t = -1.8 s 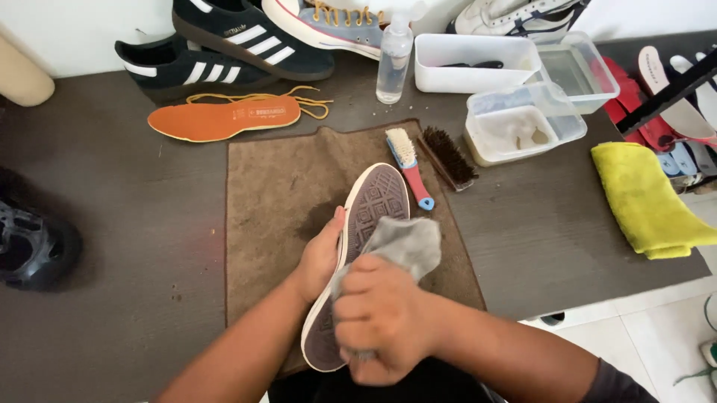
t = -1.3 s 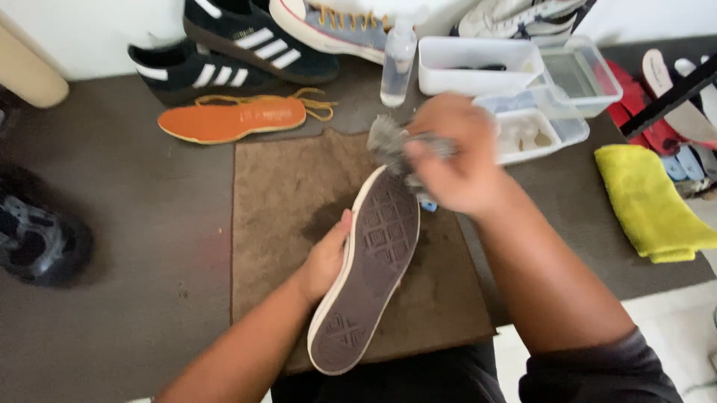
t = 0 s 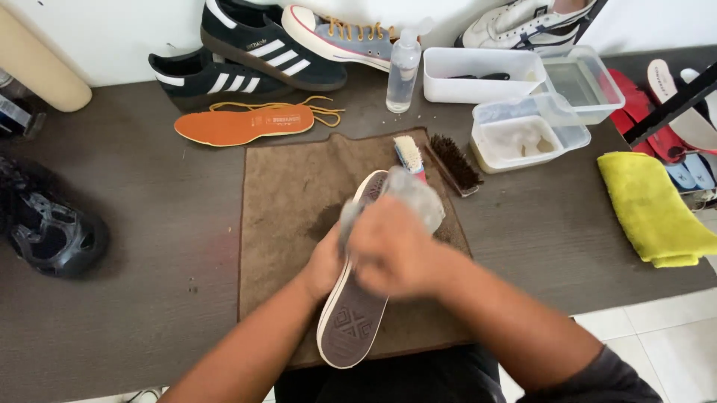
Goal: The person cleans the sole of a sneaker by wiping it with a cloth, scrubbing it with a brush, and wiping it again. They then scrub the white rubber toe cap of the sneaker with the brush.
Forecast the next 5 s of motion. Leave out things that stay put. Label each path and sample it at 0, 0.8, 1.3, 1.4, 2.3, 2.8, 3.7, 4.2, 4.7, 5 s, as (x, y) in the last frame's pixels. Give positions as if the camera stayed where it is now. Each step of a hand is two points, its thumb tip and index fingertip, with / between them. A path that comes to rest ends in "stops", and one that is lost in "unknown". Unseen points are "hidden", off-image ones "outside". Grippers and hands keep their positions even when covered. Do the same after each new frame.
blue-grey unlaced canvas sneaker: (356, 282) (354, 278) (362, 272) (362, 269) (365, 264) (356, 237) (340, 226) (351, 232) (334, 229) (337, 230)
grey fluffy cloth: (401, 201) (397, 207) (392, 264) (436, 196) (455, 285) (509, 188) (377, 300) (377, 283) (476, 279) (576, 229)
left hand: (347, 213)/(381, 223) (346, 209)/(381, 212) (351, 211)/(394, 227) (350, 218)/(399, 226) (350, 208)/(399, 220) (305, 201)/(372, 191) (294, 202)/(341, 187) (328, 212)/(352, 203) (296, 206)/(345, 188) (297, 205)/(350, 194)
right hand: (351, 269)/(359, 262) (355, 245)/(364, 246) (462, 296)/(435, 285) (488, 167)/(462, 172) (532, 297)/(487, 267) (601, 172)/(554, 133) (390, 321)/(406, 305) (372, 305)/(360, 266) (462, 249)/(487, 259) (627, 202)/(617, 190)

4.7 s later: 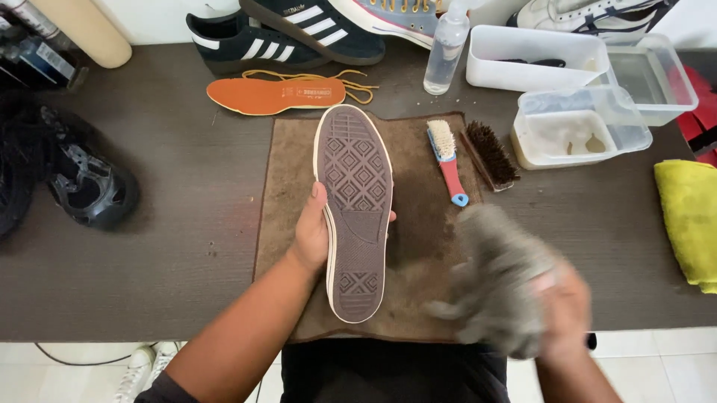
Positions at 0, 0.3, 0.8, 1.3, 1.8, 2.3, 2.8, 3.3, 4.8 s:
blue-grey unlaced canvas sneaker: (355, 213) (358, 214) (362, 214) (352, 210) (350, 214) (358, 229) (356, 239) (353, 249) (368, 234)
grey fluffy cloth: (499, 282) (617, 242) outside (629, 216) (599, 201) (630, 217) stops
blue and red scrub brush: (447, 161) (447, 161) (447, 161) (447, 161) (447, 161) (447, 161) (448, 156) (450, 155) (590, 120)
left hand: (320, 185)/(371, 172) (321, 185)/(375, 178) (330, 191)/(377, 172) (328, 177)/(357, 168) (326, 173)/(364, 163) (334, 185)/(369, 179) (354, 178)/(364, 163) (398, 198)/(397, 177) (381, 179)/(397, 170)
right hand: (488, 249)/(514, 263) (685, 219)/(674, 205) (696, 194)/outside (629, 216)/(643, 186) (591, 209)/(611, 188) (479, 204)/(486, 191) (453, 184)/(469, 174) (474, 181)/(473, 166) (583, 134)/(606, 130)

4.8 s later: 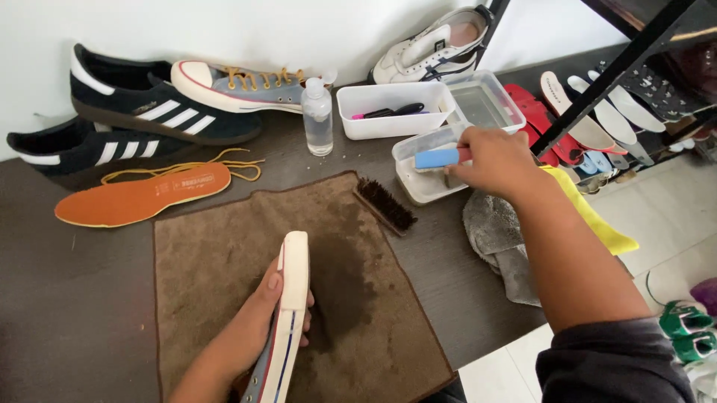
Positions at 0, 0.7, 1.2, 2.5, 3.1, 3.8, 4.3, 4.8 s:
blue-grey unlaced canvas sneaker: (282, 330) (281, 325) (281, 325) (284, 308) stops
blue and red scrub brush: (450, 158) (444, 163) (463, 159) (474, 155) (475, 154) (476, 154) (469, 164) (475, 160)
left hand: (277, 272)/(298, 247) (272, 270)/(308, 284) (271, 268)/(313, 298) (271, 267)/(306, 273) (268, 272)/(309, 291) (268, 266)/(315, 298) (268, 269)/(307, 285) (268, 272)/(305, 282)
right hand: (450, 169)/(466, 161) (445, 175)/(454, 162) (464, 165)/(478, 167) (472, 169)/(482, 155) (473, 169)/(483, 153) (476, 169)/(484, 156) (476, 171)/(486, 158) (479, 169)/(490, 155)

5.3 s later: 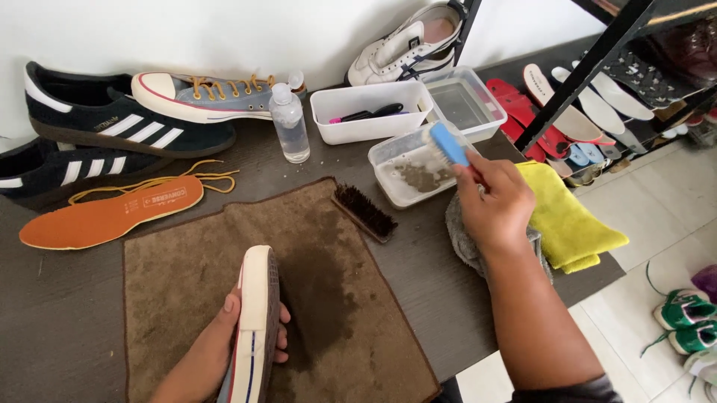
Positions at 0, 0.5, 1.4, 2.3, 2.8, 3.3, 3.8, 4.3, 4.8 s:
blue-grey unlaced canvas sneaker: (253, 332) (254, 332) (253, 335) (253, 337) (249, 346) (249, 346) (240, 376) (236, 384) (240, 387)
blue and red scrub brush: (456, 154) (450, 161) (451, 165) (450, 162) (450, 165) (465, 153) (453, 167) (254, 362) (262, 327)
left hand: (236, 289)/(283, 304) (233, 291)/(289, 318) (232, 291)/(288, 319) (231, 294)/(285, 315) (232, 290)/(289, 318) (233, 292)/(287, 317) (234, 286)/(287, 319) (229, 294)/(269, 265) (228, 292)/(258, 264)
right hand: (456, 171)/(464, 159) (457, 173)/(465, 161) (457, 175)/(466, 163) (454, 174)/(464, 162) (457, 174)/(468, 161) (468, 171)/(483, 157) (468, 180)/(470, 175) (253, 327)/(297, 304) (236, 283)/(270, 277)

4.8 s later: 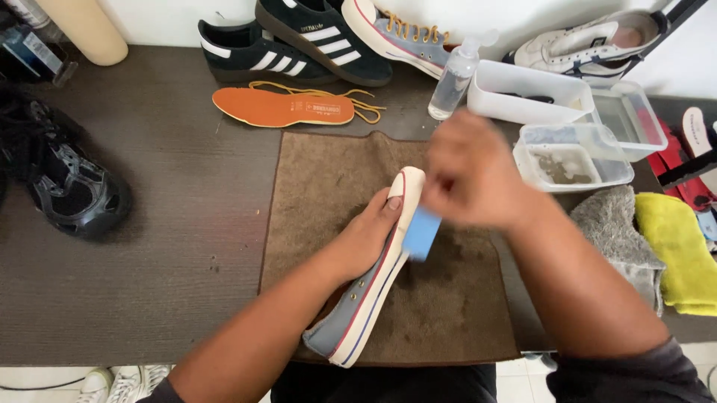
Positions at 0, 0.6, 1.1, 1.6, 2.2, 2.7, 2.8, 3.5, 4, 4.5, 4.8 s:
blue-grey unlaced canvas sneaker: (367, 273) (369, 274) (374, 265) (372, 266) (374, 266) (373, 269) (374, 265) (378, 260) stops
blue and red scrub brush: (423, 226) (413, 250) (391, 303) (407, 249) (414, 231) (405, 280) (407, 252) (383, 304) (389, 308) (378, 335) (372, 331)
left hand: (397, 191)/(403, 185) (399, 194)/(399, 188) (395, 187)/(395, 183) (394, 188)/(393, 183) stops
right hand: (417, 182)/(444, 188) (408, 208)/(423, 219) (406, 236)/(423, 251) (413, 214)/(433, 226) (418, 190)/(435, 202) (397, 239)/(413, 246) (406, 215)/(425, 224) (396, 256)/(409, 265) (390, 273)/(414, 277) (395, 272)/(416, 278) (387, 274)/(409, 280)

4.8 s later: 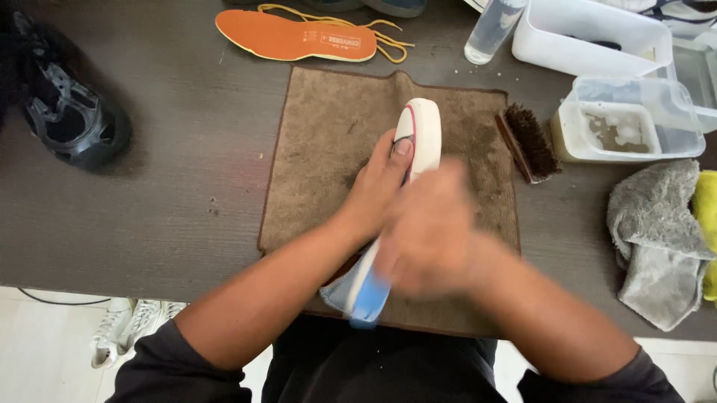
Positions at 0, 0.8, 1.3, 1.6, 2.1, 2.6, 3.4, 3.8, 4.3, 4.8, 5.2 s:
blue and red scrub brush: (370, 293) (413, 253) (397, 245) (406, 228) (438, 188) (408, 256) (423, 211) (386, 293) (404, 253) (374, 321) (400, 286)
right hand: (393, 234)/(417, 244) (415, 209)/(444, 219) (416, 184)/(438, 199) (427, 168)/(444, 190) (448, 137)/(467, 161) (415, 185)/(438, 200) (437, 164)/(460, 184) (404, 223)/(425, 226) (398, 221)/(421, 227) (393, 250)/(417, 263) (402, 210)/(421, 220)

